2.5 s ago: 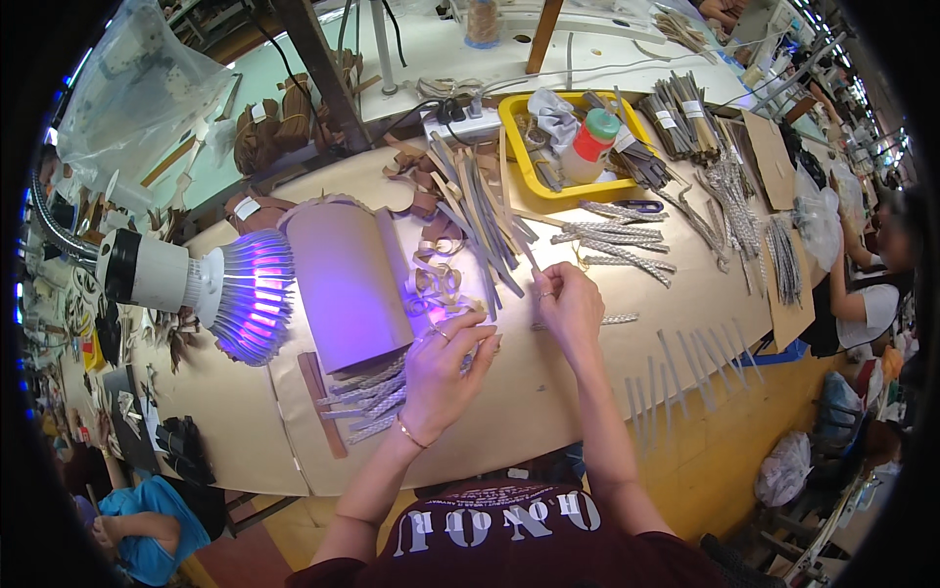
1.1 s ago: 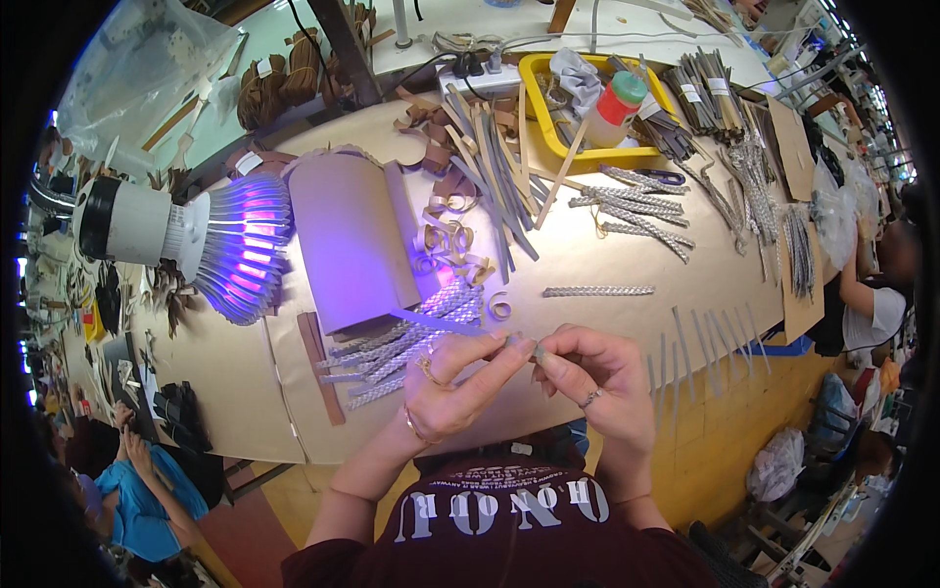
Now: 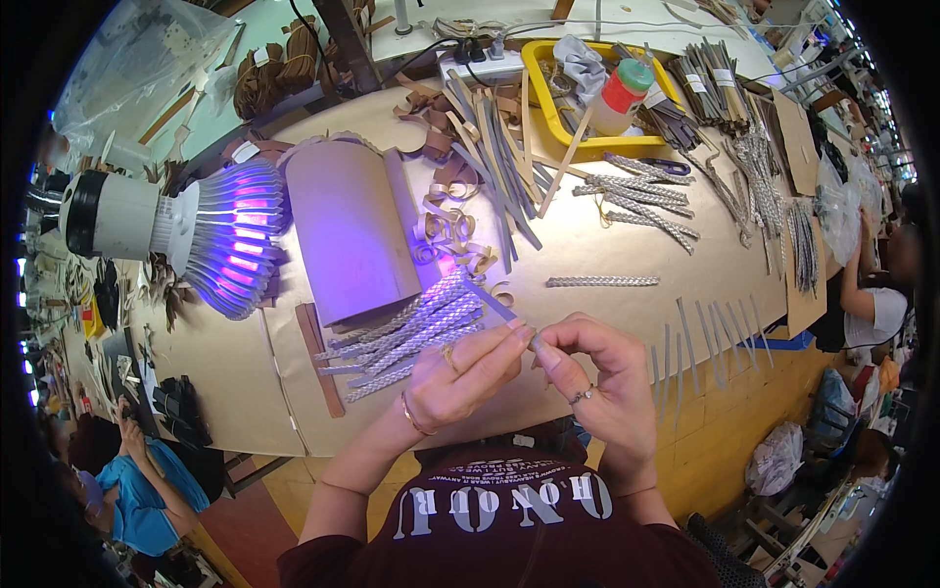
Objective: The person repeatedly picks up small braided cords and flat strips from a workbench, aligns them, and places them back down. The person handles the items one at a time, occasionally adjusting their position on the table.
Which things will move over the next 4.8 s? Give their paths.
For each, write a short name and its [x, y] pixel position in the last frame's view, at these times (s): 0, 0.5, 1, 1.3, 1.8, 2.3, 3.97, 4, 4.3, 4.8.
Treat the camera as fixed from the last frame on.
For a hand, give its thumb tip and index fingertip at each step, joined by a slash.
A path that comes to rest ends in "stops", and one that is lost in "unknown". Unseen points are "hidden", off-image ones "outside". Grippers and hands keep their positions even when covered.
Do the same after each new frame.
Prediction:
flat grey adhesive strip: [496, 307] [508, 308] [475, 296] [405, 361] [495, 400] [615, 392] hidden hidden hidden [611, 405]
flat grey adhesive strip: hidden hidden hidden hidden hidden hidden [518, 173] [518, 171] [539, 173] [488, 256]
tan backing paper strip: hidden hidden [638, 312] [705, 244] [481, 302] hidden hidden hidden hidden hidden
left hand: [504, 344]/[522, 327] [517, 359]/[518, 335] [355, 293]/[373, 279] [261, 367]/[274, 344] [465, 387]/[464, 379] [556, 370]/[582, 338] [515, 338]/[524, 314] [516, 337]/[524, 313] [510, 303]/[506, 268] [447, 238]/[454, 209]
right hand: [541, 354]/[538, 347] [536, 357]/[533, 350] [746, 341]/[718, 334] [704, 244]/[695, 244] [485, 333]/[476, 314] [611, 394]/[606, 388] [526, 197]/[530, 199] [530, 197]/[532, 200] [550, 193]/[548, 191] [561, 311]/[554, 313]

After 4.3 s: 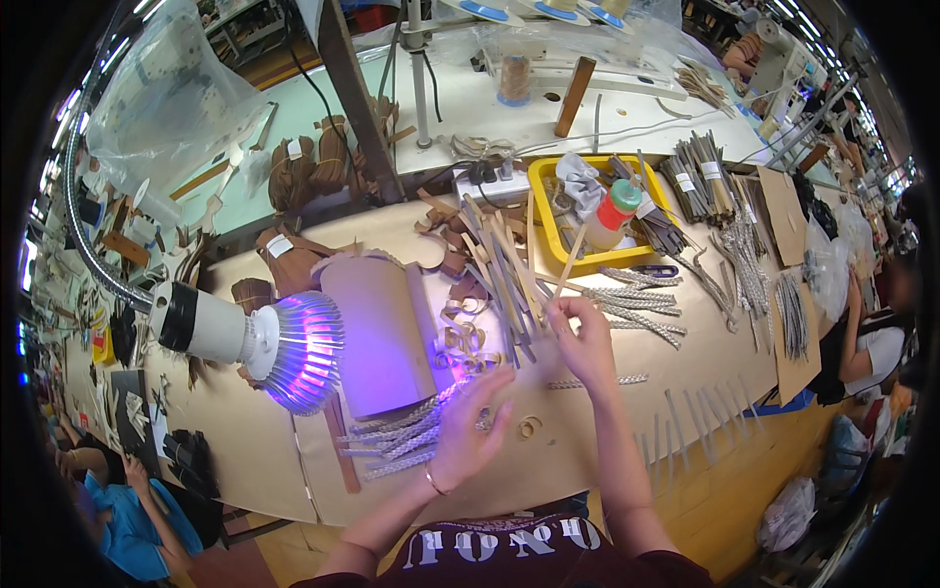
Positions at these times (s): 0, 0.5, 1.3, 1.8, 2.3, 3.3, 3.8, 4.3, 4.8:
flat grey adhesive strip: [540, 291] [501, 367] [511, 367] [514, 370] [468, 407] [542, 374] [606, 503] stops
tan backing paper strip: hidden hidden hidden hidden [553, 391] [518, 370] hidden hidden hidden
left hand: [513, 404]/[511, 374] [462, 354]/[468, 328] [525, 420]/[536, 406] [526, 414]/[538, 400] [435, 411]/[439, 393] [525, 515]/[524, 495] [579, 518]/[598, 504] [663, 462]/[682, 421] [632, 446]/[646, 415]
right hand: [550, 306]/[549, 304] [557, 410]/[551, 411] [546, 431]/[543, 421] [547, 427]/[544, 418] [588, 389]/[582, 389] [524, 397]/[520, 374] [681, 439]/[660, 465] [679, 426]/[675, 458] [716, 424]/[720, 433]

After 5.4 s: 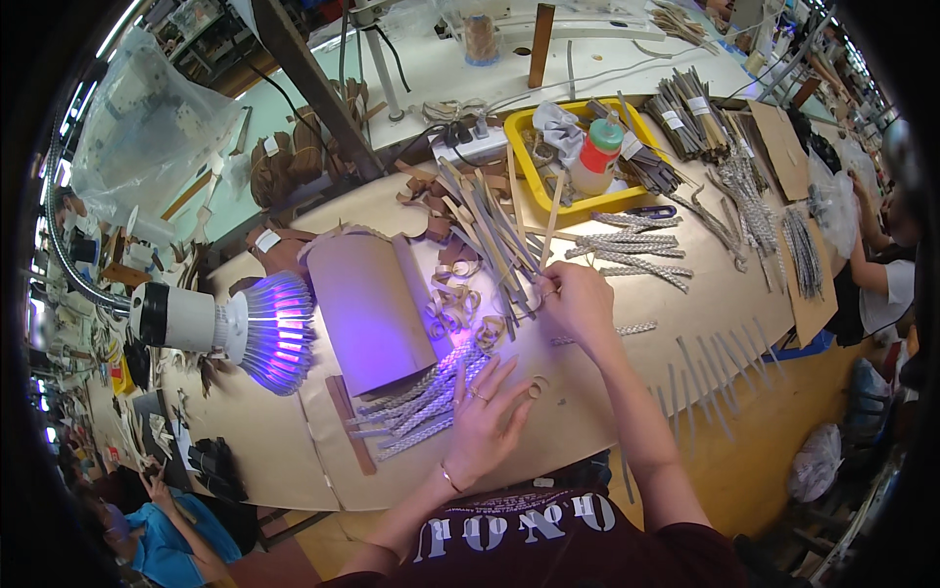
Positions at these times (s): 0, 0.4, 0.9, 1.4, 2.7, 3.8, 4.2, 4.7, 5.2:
flat grey adhesive strip: [526, 260] [507, 319] [506, 342] [513, 352] [518, 356] [529, 383] [525, 389] [530, 388] [729, 407]
tan backing paper strip: hidden hidden hidden hidden hidden hidden [536, 385] [527, 385] [418, 301]
left hand: [525, 406]/[527, 385] [493, 322]/[491, 292] [523, 370]/[533, 350] [526, 386]/[548, 363] [526, 387]/[552, 364] [538, 386]/[548, 362] [523, 369]/[537, 356] [511, 362]/[531, 365] [415, 306]/[419, 295]
right hand: [541, 281]/[549, 281] [564, 375]/[565, 376] [563, 401]/[560, 395] [559, 405]/[553, 397] [557, 398]/[555, 391] [551, 391]/[552, 384] [541, 408]/[548, 397] [530, 425]/[533, 402] [724, 429]/[721, 422]

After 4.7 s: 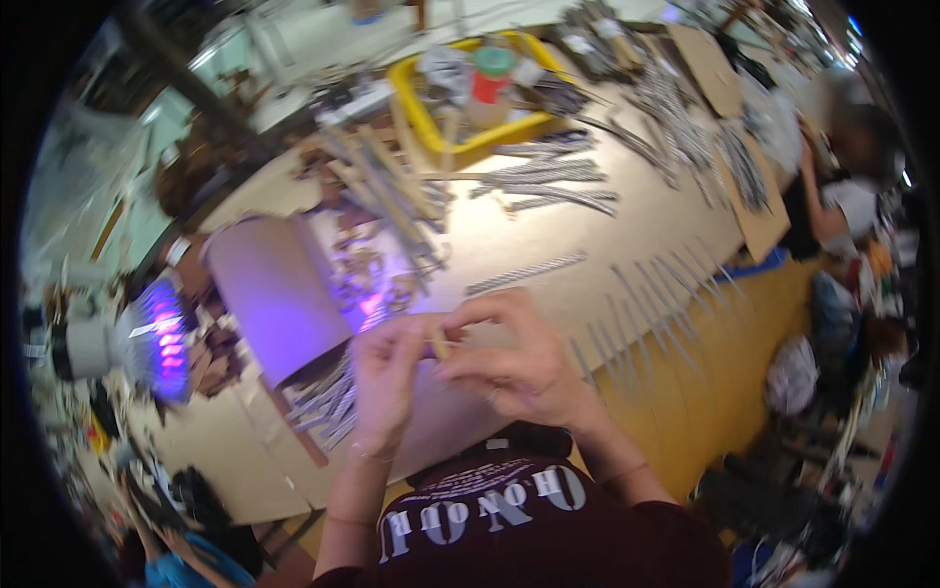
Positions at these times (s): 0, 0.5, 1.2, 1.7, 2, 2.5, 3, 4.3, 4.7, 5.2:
flat grey adhesive strip: [441, 347] [681, 335] [597, 358] [606, 368] hidden hidden hidden hidden hidden hidden
flat grey adhesive strip: hidden hidden hidden hidden hidden [403, 288] [368, 304] [423, 337] [257, 402] [348, 356]
tan backing paper strip: [438, 344] [319, 276] [388, 285] hidden hidden hidden hidden hidden hidden hidden
tan backing paper strip: hidden hidden hidden hidden hidden hidden hidden hidden [599, 228] [400, 294]
left hand: [417, 322]/[442, 321] [317, 282]/[321, 270] [405, 315]/[396, 291] [483, 322]/[476, 281] [472, 329]/[461, 283] [395, 294]/[388, 259] [434, 340]/[424, 329] [438, 348]/[437, 330] [234, 416]/[247, 396] [428, 479]/[406, 475]
right hand: [447, 389]/[442, 363] [681, 359]/[676, 352] [582, 343]/[599, 345] [616, 333]/[636, 343] [470, 214]/[488, 199] [461, 315]/[461, 310] [468, 365]/[468, 354] [458, 353]/[457, 341] [627, 220]/[608, 213] [396, 306]/[403, 287]

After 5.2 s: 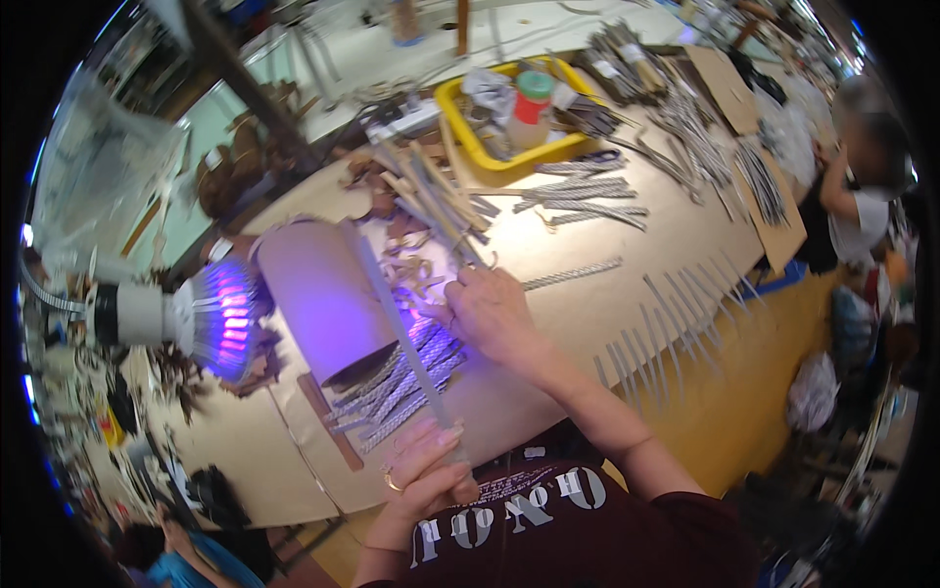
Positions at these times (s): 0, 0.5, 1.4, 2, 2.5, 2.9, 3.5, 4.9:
flat grey adhesive strip: [408, 347] [550, 365] [595, 423] stops
tan backing paper strip: [445, 301] [471, 310] [471, 310] [480, 328] [507, 342] [399, 248] hidden hidden
bunch of curled backing paper: [411, 275] [411, 275] [411, 275] [411, 275] [411, 275] [411, 275] [410, 271] [633, 322]
left hand: [475, 474]/[455, 468] [563, 463]/[568, 446] [548, 422]/[544, 390] [475, 415]/[469, 398] [483, 402]/[465, 374] [481, 390]/[451, 358] [476, 391]/[455, 362] [474, 434]/[454, 382]
right hand: [442, 312]/[449, 294] [567, 372]/[558, 383] [553, 385]/[561, 333] [496, 347]/[476, 303] [511, 354]/[504, 335] [405, 253]/[420, 240] [395, 276]/[401, 255] [638, 307]/[636, 305]

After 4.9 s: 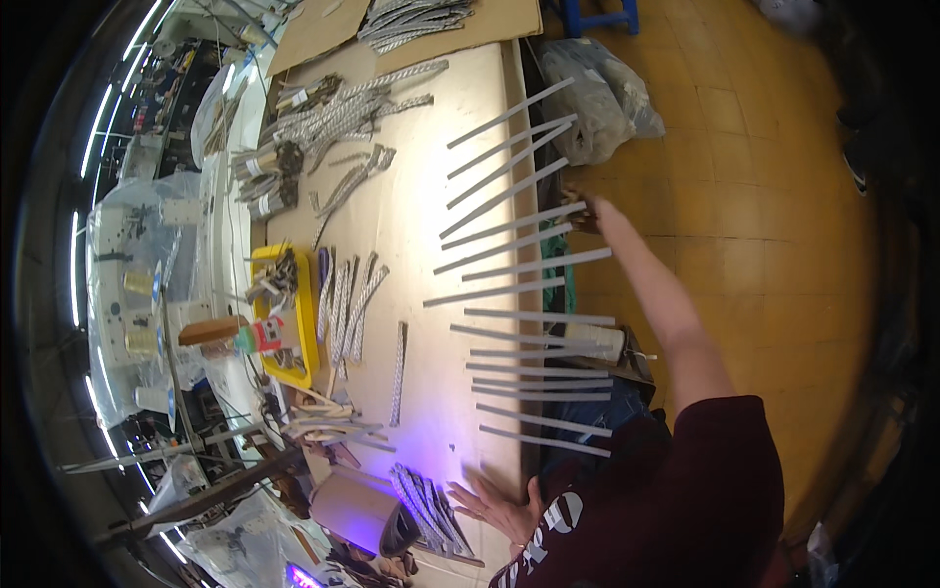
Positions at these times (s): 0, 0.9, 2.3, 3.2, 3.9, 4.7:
flat grey adhesive strip: [545, 441] [545, 441] [558, 422] [548, 437] [461, 481] [446, 437]
left hand: [536, 476]/[468, 476] [550, 482]/[481, 475] [488, 407]/[426, 395] [514, 439]/[469, 425] [472, 479]/[474, 469] [481, 453]/[451, 453]
right hand: [566, 194]/[561, 197] [597, 225]/[604, 232] [564, 435]/[584, 405] [530, 432]/[545, 418] [464, 486]/[452, 464] [444, 444]/[455, 435]

